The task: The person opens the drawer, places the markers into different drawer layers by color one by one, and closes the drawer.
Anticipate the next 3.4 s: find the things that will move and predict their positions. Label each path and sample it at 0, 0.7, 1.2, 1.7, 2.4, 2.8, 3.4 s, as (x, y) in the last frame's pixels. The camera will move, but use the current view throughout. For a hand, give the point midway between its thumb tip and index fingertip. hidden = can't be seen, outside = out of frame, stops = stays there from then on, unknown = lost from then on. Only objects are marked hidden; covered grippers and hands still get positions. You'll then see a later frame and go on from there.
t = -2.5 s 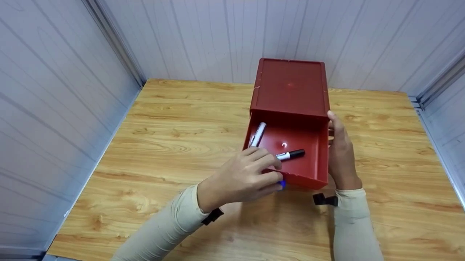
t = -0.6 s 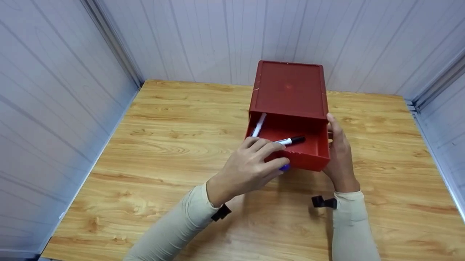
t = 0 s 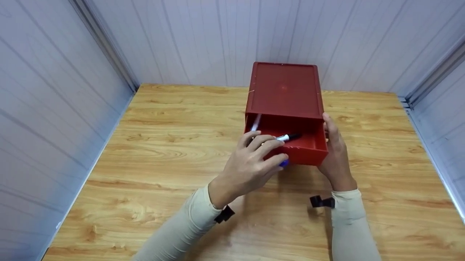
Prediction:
red plastic drawer with blue knob: (287, 141) (286, 135) (288, 132) (288, 129) stops
left hand: (283, 159) (280, 145) (281, 138) (280, 132) (280, 128) stops

